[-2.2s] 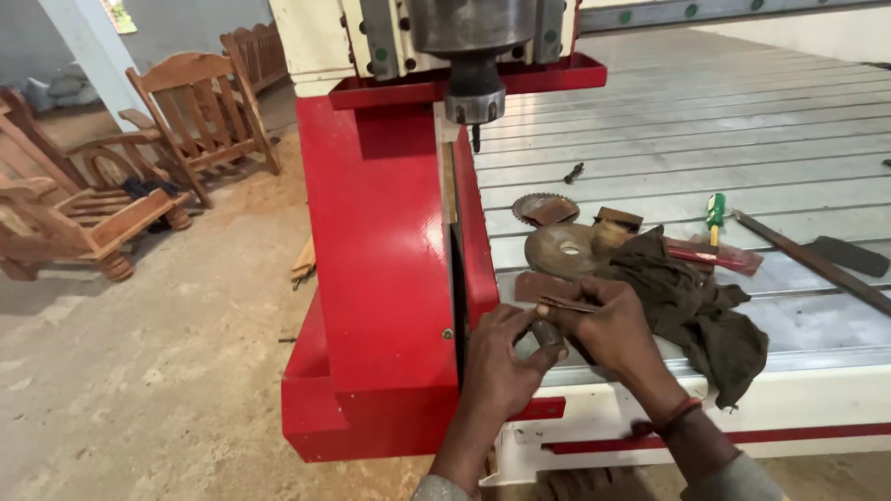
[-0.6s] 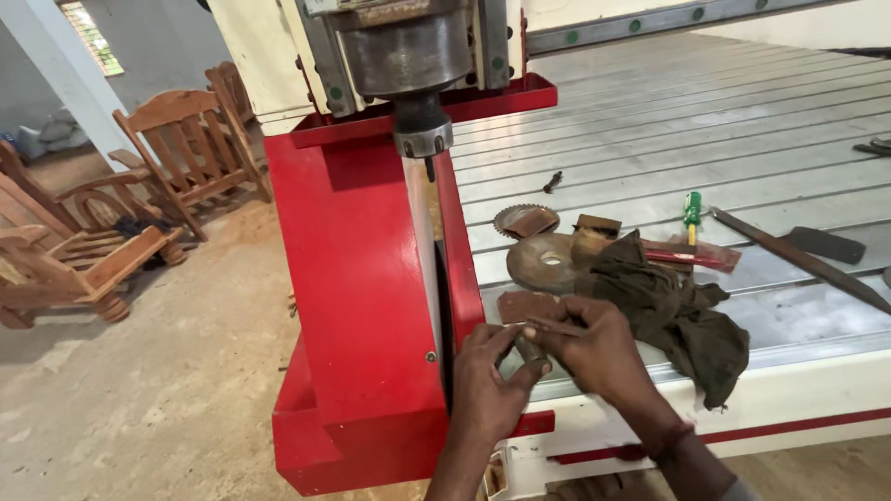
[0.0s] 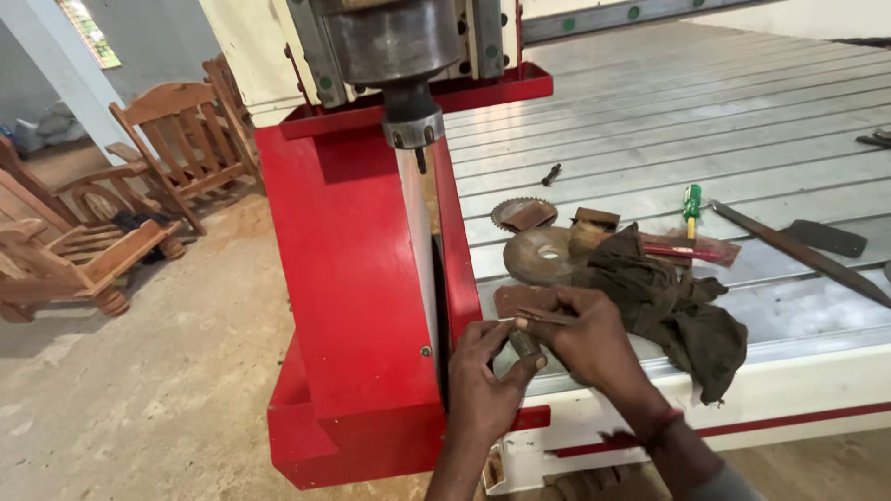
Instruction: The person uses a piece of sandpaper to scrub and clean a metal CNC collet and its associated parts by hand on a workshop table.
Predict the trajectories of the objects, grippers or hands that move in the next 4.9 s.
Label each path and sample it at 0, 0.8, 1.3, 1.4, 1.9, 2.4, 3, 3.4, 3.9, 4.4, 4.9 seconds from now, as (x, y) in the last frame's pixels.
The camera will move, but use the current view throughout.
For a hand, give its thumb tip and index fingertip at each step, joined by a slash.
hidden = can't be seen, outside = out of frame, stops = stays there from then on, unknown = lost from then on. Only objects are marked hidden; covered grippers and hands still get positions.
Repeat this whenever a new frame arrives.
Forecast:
folded brown sandpaper piece: (546, 316) (562, 329) (555, 309) (558, 335) (550, 315) (544, 314) (558, 325) (545, 312) (567, 339) (548, 322) (560, 309)

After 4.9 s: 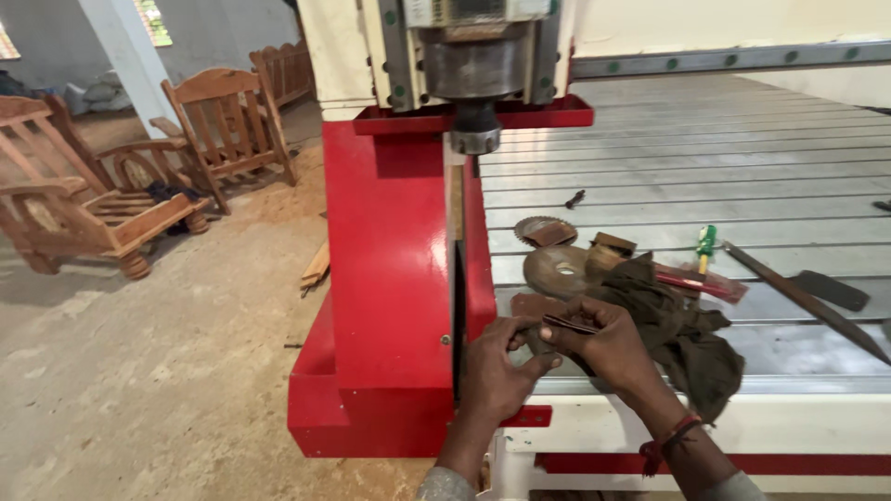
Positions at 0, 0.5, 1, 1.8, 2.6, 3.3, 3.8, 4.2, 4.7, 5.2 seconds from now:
folded brown sandpaper piece: (569, 323) (563, 328) (559, 320) (576, 344) (568, 326) (572, 339) (565, 322) (562, 331) (560, 320) (569, 346)
right hand: (550, 331)/(554, 321) (544, 335)/(555, 335) (539, 335)/(550, 338) (543, 335)/(554, 335) (547, 336)/(559, 332) (546, 339)/(564, 342) (549, 335)/(570, 339) (541, 334)/(558, 334) stops

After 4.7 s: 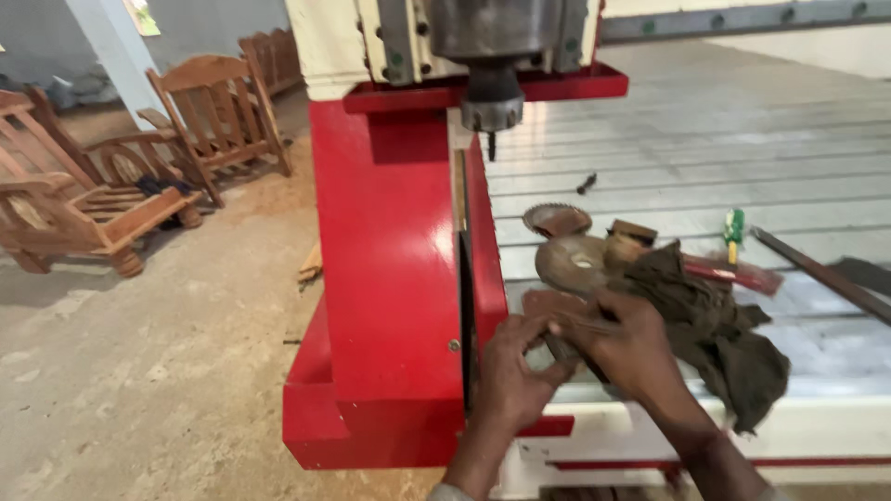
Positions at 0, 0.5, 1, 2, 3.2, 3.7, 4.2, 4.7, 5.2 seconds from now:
folded brown sandpaper piece: (586, 323) (596, 350) (584, 324) (586, 329) (597, 336) (618, 318) (673, 299) (651, 314) (638, 315)
right hand: (562, 337)/(579, 338) (564, 341)/(582, 337) (569, 336)/(577, 330) (561, 332)/(575, 330) (572, 342)/(568, 326) (622, 310)/(605, 296) (676, 299)/(654, 289) (653, 308)/(626, 286) (643, 312)/(608, 293)

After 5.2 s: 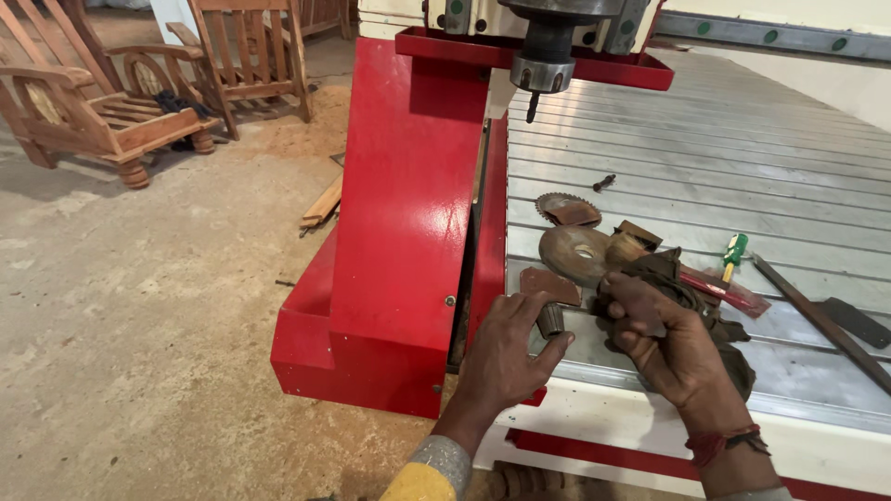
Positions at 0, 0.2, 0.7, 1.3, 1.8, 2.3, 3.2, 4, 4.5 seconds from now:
folded brown sandpaper piece: (638, 305) (646, 298) (626, 290) (600, 344) (605, 328) (571, 321) (569, 324) (577, 338) (569, 331)
right hand: (643, 303)/(612, 279) (658, 291)/(629, 285) (635, 288)/(617, 284) (577, 344)/(578, 330) (608, 310)/(590, 308) (571, 330)/(561, 306) (579, 346)/(562, 317) stops

